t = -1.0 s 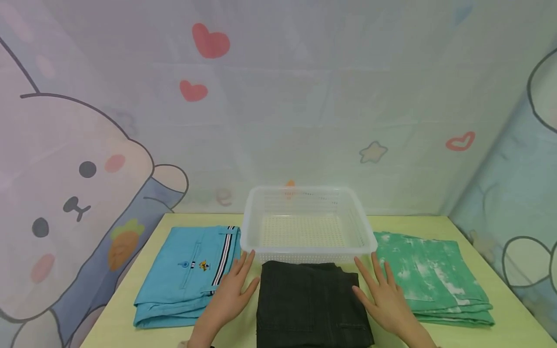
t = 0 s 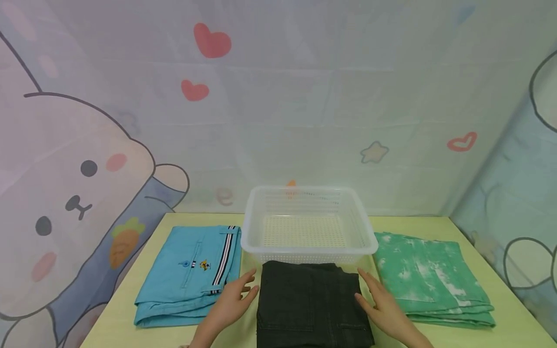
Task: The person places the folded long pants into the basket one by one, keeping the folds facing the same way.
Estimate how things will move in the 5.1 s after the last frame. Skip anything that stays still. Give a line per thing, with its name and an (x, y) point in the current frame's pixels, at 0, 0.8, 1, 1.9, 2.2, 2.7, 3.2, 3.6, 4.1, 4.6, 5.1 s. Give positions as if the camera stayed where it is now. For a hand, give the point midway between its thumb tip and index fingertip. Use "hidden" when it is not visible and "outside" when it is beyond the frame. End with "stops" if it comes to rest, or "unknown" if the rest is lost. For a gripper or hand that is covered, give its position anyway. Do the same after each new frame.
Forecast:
left hand: (260, 271) (256, 277) (257, 281) (263, 283) (262, 286) (265, 285) stops
right hand: (348, 272) (351, 280) (352, 281) (350, 285) (349, 287) (351, 293) (349, 291) (350, 292) (351, 292) (352, 292) (355, 289)

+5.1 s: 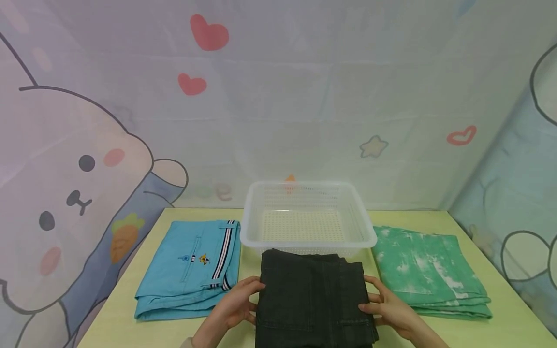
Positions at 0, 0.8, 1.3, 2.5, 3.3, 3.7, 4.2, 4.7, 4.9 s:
folded black pants: (314, 300) (316, 297) (318, 298) (321, 299) (325, 299) (325, 299) (326, 296) (326, 290) (325, 287)
left hand: (267, 276) (268, 272) (267, 272) (268, 272) (270, 270) (270, 269) (269, 268) (269, 261) (268, 261)
right hand: (353, 283) (357, 279) (359, 277) (363, 277) (367, 275) (368, 275) (369, 273) (370, 269) (369, 268)

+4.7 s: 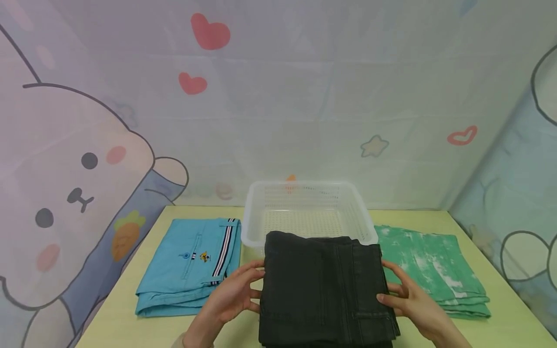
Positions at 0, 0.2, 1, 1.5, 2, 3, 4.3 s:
folded black pants: (326, 288) (325, 285) (319, 276) (317, 267) (316, 260) (314, 249) (314, 232)
left hand: (269, 259) (268, 259) (266, 247) (267, 240) (263, 236) (261, 225) (262, 212)
right hand: (370, 268) (369, 266) (362, 257) (361, 252) (359, 244) (355, 232) (352, 217)

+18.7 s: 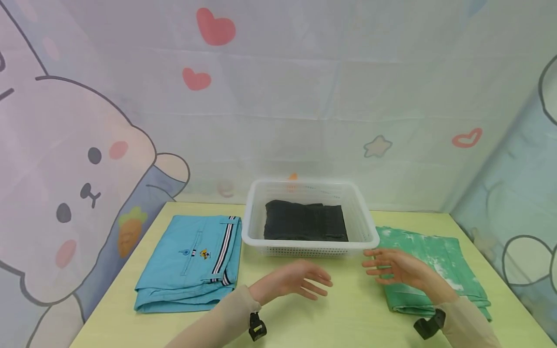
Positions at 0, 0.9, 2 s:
left hand: (322, 268) (335, 266) (345, 266)
right hand: (360, 247) (371, 253) (398, 254)

